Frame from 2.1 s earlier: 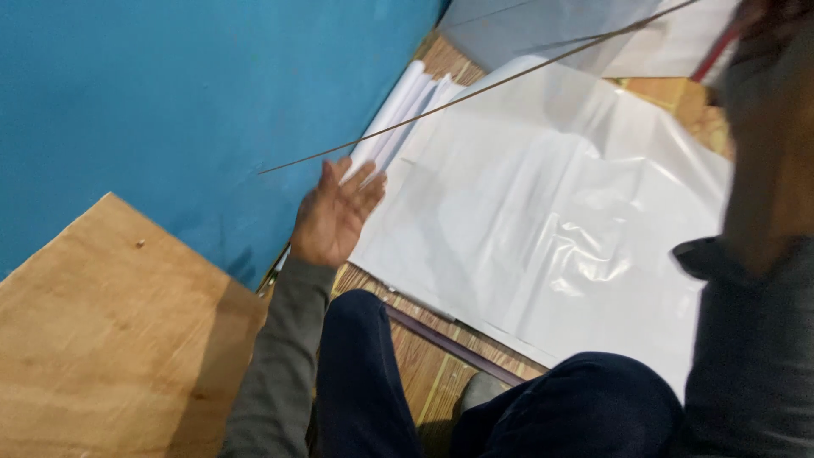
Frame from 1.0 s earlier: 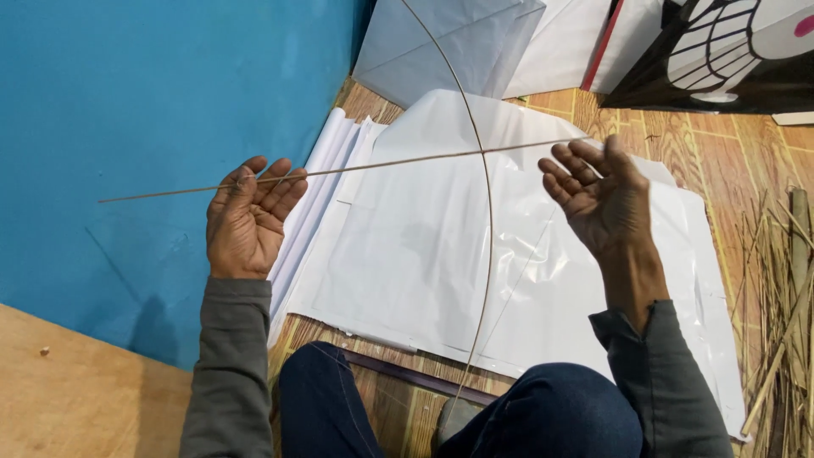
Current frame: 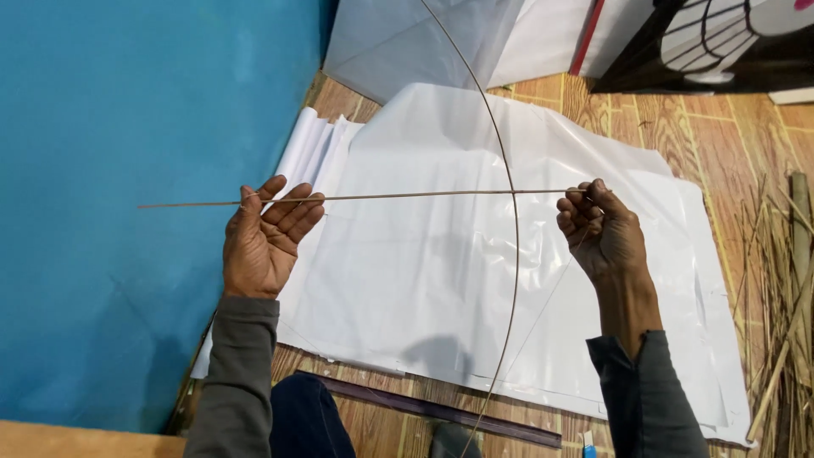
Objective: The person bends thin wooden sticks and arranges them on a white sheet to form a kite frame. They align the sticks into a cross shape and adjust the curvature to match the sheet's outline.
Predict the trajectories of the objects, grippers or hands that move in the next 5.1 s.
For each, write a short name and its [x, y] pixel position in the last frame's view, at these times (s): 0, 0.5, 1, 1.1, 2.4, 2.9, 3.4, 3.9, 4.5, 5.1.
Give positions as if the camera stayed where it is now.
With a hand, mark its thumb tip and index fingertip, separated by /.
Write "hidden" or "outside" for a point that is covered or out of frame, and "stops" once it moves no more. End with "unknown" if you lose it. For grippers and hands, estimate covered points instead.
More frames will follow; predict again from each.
thin bamboo cross kite frame: [513, 192] [520, 205] [525, 221] [524, 216] [515, 242] [510, 251] [545, 200] [601, 114] [565, 134] [543, 163]
left hand: [247, 191]/[282, 180] [334, 193]/[346, 192] [294, 204]/[273, 202] [294, 197]/[271, 196] [291, 259]/[294, 262] [275, 287]/[280, 291] [254, 235]/[259, 240] [246, 127]/[250, 129] [217, 127]/[217, 129] [255, 153]/[252, 149]
right hand: [594, 181]/[579, 185] [581, 201]/[571, 204] [584, 218]/[575, 220] [581, 215]/[572, 218] [574, 234]/[564, 238] [560, 238]/[556, 239] [623, 192]/[618, 196] [702, 109]/[712, 127] [673, 125]/[665, 131] [619, 166]/[630, 147]

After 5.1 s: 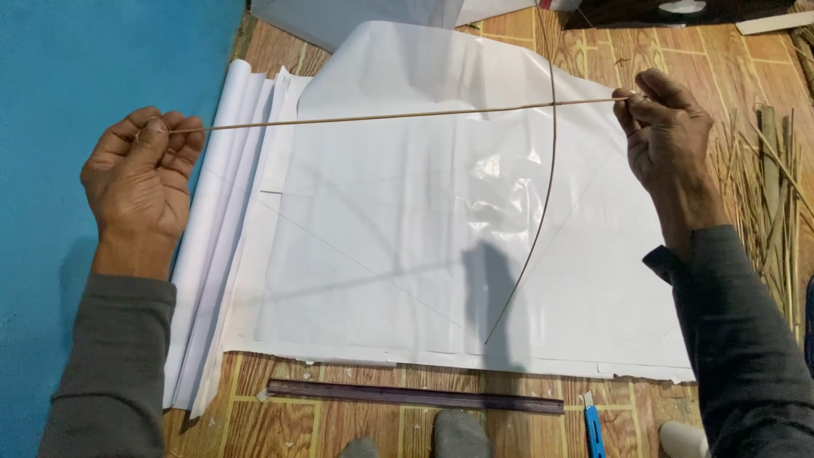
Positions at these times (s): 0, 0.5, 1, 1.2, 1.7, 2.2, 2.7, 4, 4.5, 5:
thin bamboo cross kite frame: [553, 104] [520, 165] [494, 193] [492, 195] [494, 195] [497, 201] [487, 207] [512, 188] [506, 187] [500, 193]
left hand: [164, 122]/[157, 115] [196, 182]/[187, 179] [211, 199]/[205, 200] [214, 201]/[207, 198] [214, 204]/[210, 203] [228, 224]/[223, 223] [228, 236]/[221, 236] [278, 331]/[269, 324] [460, 211]/[458, 198] [500, 176]/[497, 188]
right hand: [628, 103]/[643, 78] [585, 155]/[580, 147] [549, 182]/[552, 184] [545, 184]/[550, 186] [546, 187]/[549, 189] [552, 197]/[548, 190] [537, 194]/[544, 192] [519, 203]/[506, 208] [517, 206]/[496, 211] [512, 208]/[495, 208]

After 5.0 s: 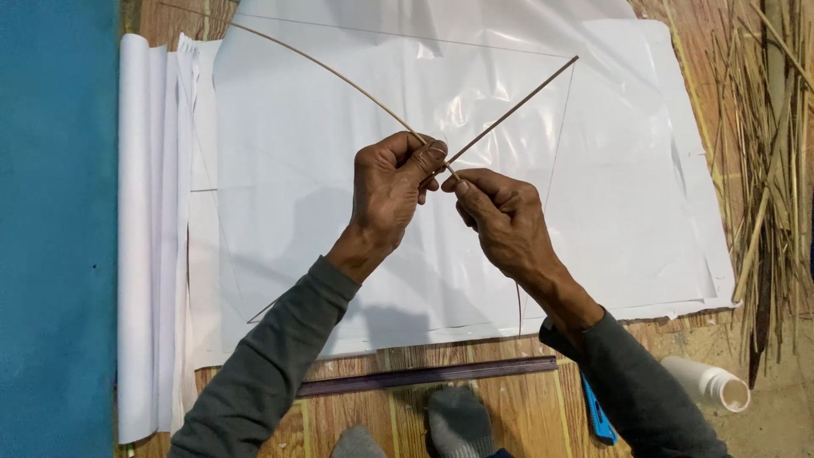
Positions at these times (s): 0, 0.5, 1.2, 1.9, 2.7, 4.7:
thin bamboo cross kite frame: [446, 164] [470, 158] [514, 166] [500, 175] [499, 173] [552, 106]
left hand: [442, 144]/[443, 158] [424, 195]/[433, 193] [367, 239]/[382, 242] [338, 247]/[339, 268] [300, 264]/[299, 293] unknown
right hand: [462, 181]/[443, 183] [485, 177]/[467, 176] [516, 143]/[514, 144] [494, 163]/[495, 157] [489, 162]/[494, 158] [555, 93]/[532, 89]

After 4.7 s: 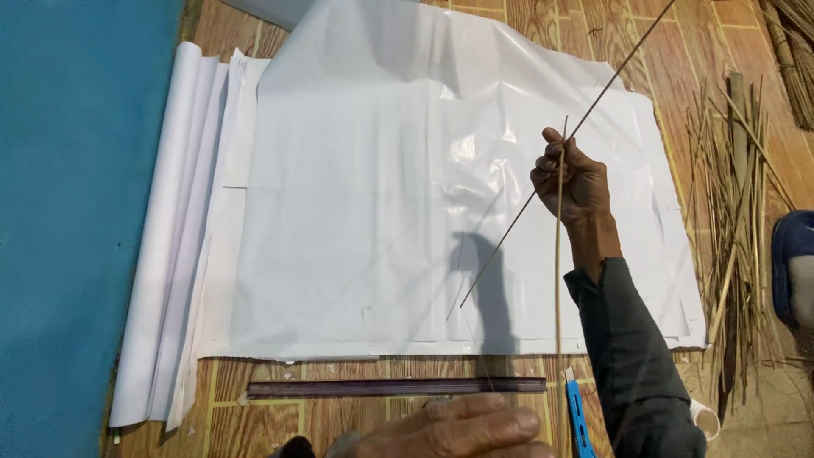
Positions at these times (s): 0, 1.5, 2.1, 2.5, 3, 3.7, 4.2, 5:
thin bamboo cross kite frame: [563, 149] [489, 206] [470, 230] [454, 241] [398, 257] [401, 263] [410, 263] [421, 269]
right hand: [568, 138]/[547, 133] [497, 204]/[482, 197] [471, 235]/[469, 216] [474, 341]/[465, 325] [673, 434]/[702, 421] [668, 431]/[719, 398] [668, 427]/[703, 423] [441, 292]/[423, 274]

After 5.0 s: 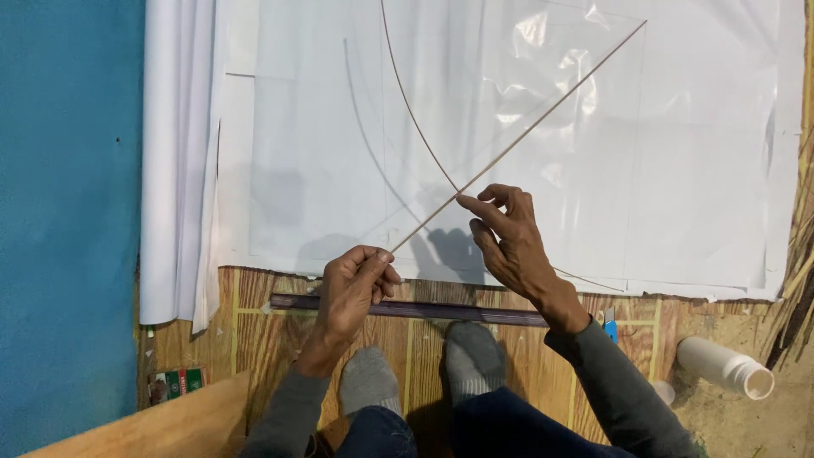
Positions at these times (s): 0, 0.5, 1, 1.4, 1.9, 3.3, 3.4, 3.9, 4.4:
right hand: [480, 224]/[461, 200] [473, 217]/[461, 194] [432, 254]/[422, 226] [458, 226]/[456, 195] [454, 229]/[452, 199] [412, 270]/[395, 246] [416, 266]/[400, 237] [459, 215]/[458, 186] [475, 199]/[476, 169]

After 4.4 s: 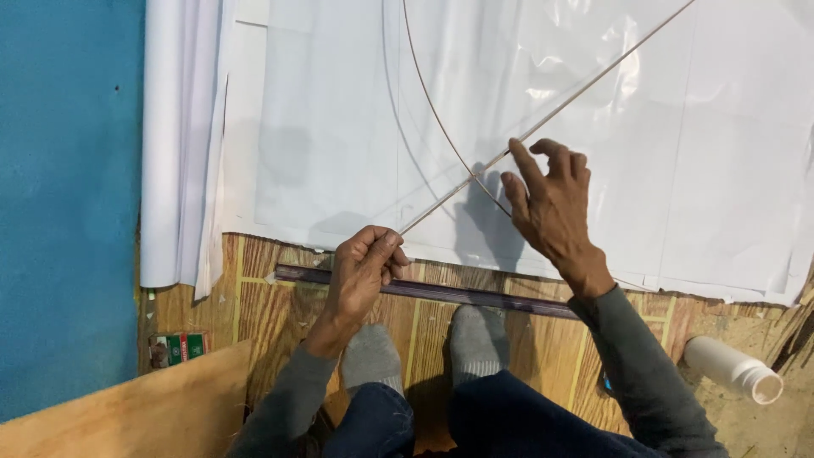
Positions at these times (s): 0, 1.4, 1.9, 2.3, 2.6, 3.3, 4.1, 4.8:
thin bamboo cross kite frame: [473, 177] [471, 178] [473, 176] [474, 178] [467, 177] [465, 187] [369, 181] [370, 184]
left hand: [392, 234]/[402, 245] [386, 237]/[397, 246] [386, 235]/[397, 246] [389, 234]/[401, 245] [383, 236]/[394, 247] [374, 242]/[382, 256] [259, 216]/[269, 222] [264, 220]/[271, 225]
right hand: [502, 181]/[505, 149] [511, 177]/[512, 146] [496, 195]/[501, 160] [414, 272]/[402, 234] [490, 195]/[489, 164] [500, 234]/[502, 196] [737, 377]/[760, 390] [714, 370]/[754, 383]

